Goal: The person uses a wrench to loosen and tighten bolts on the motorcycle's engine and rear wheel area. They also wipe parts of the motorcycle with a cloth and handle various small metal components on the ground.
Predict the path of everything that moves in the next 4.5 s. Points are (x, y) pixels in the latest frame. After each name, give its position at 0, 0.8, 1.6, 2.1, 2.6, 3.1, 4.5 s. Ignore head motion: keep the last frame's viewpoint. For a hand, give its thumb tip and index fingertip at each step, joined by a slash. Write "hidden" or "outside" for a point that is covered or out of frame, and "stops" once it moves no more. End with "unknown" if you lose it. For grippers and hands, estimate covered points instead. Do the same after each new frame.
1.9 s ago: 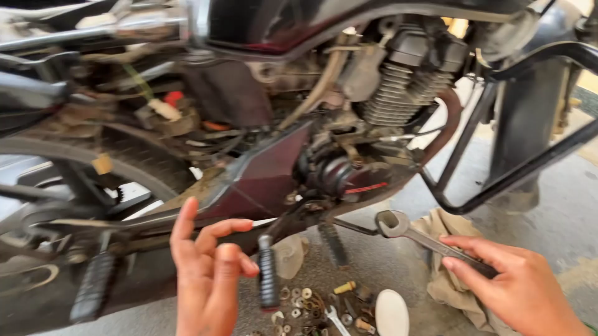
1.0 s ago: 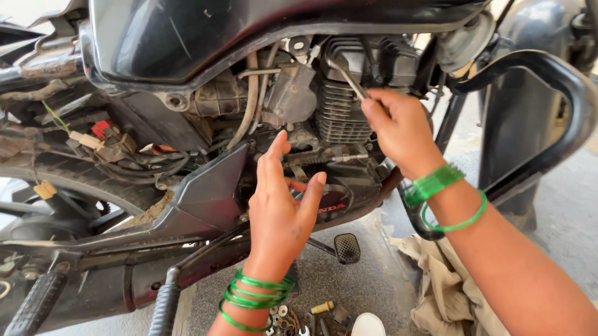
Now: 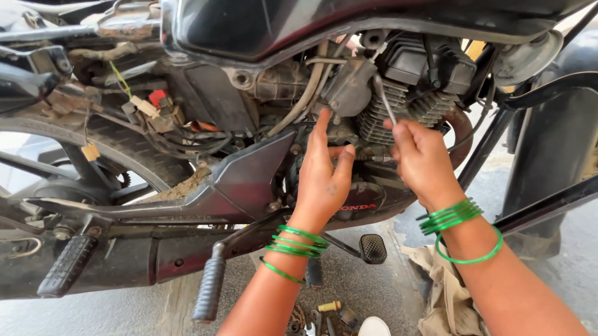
dull grey open-end wrench: (391, 114) (367, 264) (370, 145) (355, 131) (336, 135) (330, 159) outside
left hand: (351, 149)/(324, 110) (295, 189)/(289, 151) (300, 180)/(299, 150) (294, 178)/(295, 149) (302, 182)/(302, 155) (324, 184)/(319, 165) outside
right hand: (398, 124)/(385, 123) (376, 279)/(375, 271) (375, 158)/(374, 143) (357, 139)/(356, 127) (325, 143)/(334, 133) (318, 140)/(324, 126) outside

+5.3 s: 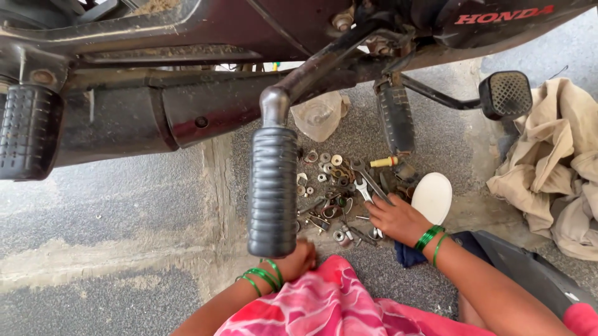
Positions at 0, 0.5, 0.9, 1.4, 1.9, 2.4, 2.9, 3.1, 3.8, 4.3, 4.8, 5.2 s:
shiny silver open-end wrench: (368, 201) (369, 199) (371, 198) (373, 181) (350, 98) (344, 91) (331, 72) (329, 66) (330, 63) (320, 62) (319, 68) (328, 75)
left hand: (313, 262)/(311, 258) (311, 218)/(307, 217) (301, 215)/(296, 199) (309, 183)/(317, 177) (308, 181)/(311, 181) (314, 180)/(311, 175) (313, 81)/(319, 95) (305, 73)/(312, 84) (303, 74)/(306, 88) (284, 80)/(285, 87) (279, 92)/(287, 103) (286, 101)/(294, 109)
right hand: (383, 222)/(376, 215) (377, 234)/(375, 229) (375, 205)/(376, 198) (365, 183)/(368, 167) (357, 73)/(360, 63) (357, 53)/(360, 53) (354, 48)/(360, 51) (345, 65)/(352, 64) (406, 104)/(406, 98) (427, 118)/(439, 93) (389, 129)/(413, 98) (400, 117)/(393, 125)

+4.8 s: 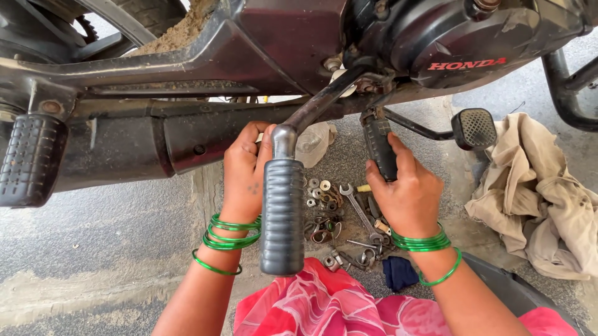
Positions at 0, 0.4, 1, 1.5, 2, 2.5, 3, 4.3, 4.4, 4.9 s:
shiny silver open-end wrench: (308, 108) (316, 114) (304, 122) (311, 113) (334, 107) (346, 144) (353, 127) (357, 107) (357, 105) (370, 94)
left hand: (272, 129)/(279, 138) (278, 137)/(286, 144) (279, 139)/(279, 140) (290, 127)/(288, 129) (311, 133)/(303, 127) (322, 174)/(331, 165) (346, 207)/(349, 177) (330, 172)/(319, 159) (335, 173)/(324, 155) (338, 182)/(323, 155)
right hand: (372, 163)/(392, 135) (381, 151)/(375, 157) (363, 166)/(397, 136) (366, 166)/(396, 139) (332, 211)/(332, 200) (327, 160)/(320, 150) (349, 125)/(344, 102) (359, 90)/(352, 89) (359, 89)/(350, 88) (367, 80)/(360, 80)

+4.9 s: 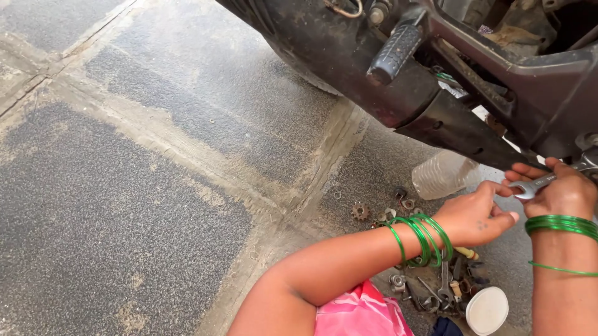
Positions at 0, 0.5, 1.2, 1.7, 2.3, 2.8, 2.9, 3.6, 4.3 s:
shiny silver open-end wrench: (551, 177) (541, 164) (540, 190) (468, 145) (385, 84) (366, 80) (366, 80) (359, 78) (360, 77)
left hand: (514, 220)/(501, 192) (503, 214)/(493, 188) (512, 202)/(497, 185) (404, 127)/(403, 121) (376, 95)/(361, 77) (366, 116)/(363, 111) (365, 117)/(362, 109) (360, 98)/(366, 88) (361, 98)/(361, 82)
right hand: (563, 165)/(550, 161) (550, 154)/(538, 148) (546, 178)/(526, 173) (463, 137)/(458, 128) (385, 96)/(387, 92) (366, 96)/(372, 88) (364, 98)/(369, 89) (380, 129)/(380, 115) (386, 132)/(381, 124)

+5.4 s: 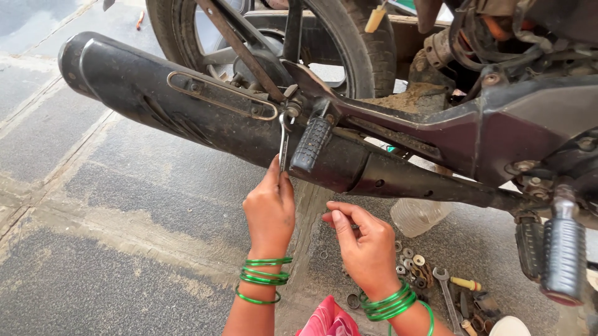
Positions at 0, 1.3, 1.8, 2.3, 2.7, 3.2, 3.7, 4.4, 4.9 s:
shiny silver open-end wrench: (283, 152) (336, 4) outside (385, 170) outside outside outside (464, 324) (464, 324)
left hand: (285, 174)/(277, 156) (346, 6)/outside (342, 26)/outside (345, 189)/(350, 172) outside outside outside outside (488, 330)/(495, 320)
right hand: (335, 214)/(330, 205) (384, 220)/(377, 206) (378, 238)/(372, 226) (439, 322)/(430, 310) outside outside (459, 335)/(449, 333) outside outside

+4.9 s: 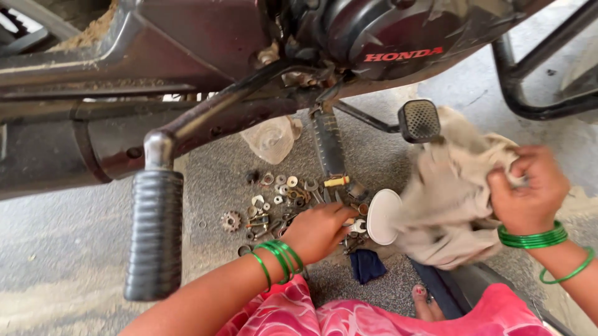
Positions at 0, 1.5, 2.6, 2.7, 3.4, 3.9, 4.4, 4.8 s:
beige cloth: (458, 191) (407, 200) (391, 174) (393, 175) (410, 174) (402, 174) (384, 177) (390, 180)
left hand: (347, 232)/(354, 217) (418, 157)/(415, 169) (388, 182)/(376, 174) (390, 182)/(376, 173) (382, 183)/(372, 174) (372, 187)/(363, 179) (360, 186)/(353, 187) (357, 183)/(349, 181)
right hand: (494, 168)/(509, 177) (454, 114)/(451, 111) (381, 126)/(383, 123) (392, 137)/(386, 134) (423, 100)/(425, 89) (450, 86)/(447, 83) (392, 105)/(392, 91) (391, 120)/(386, 105)

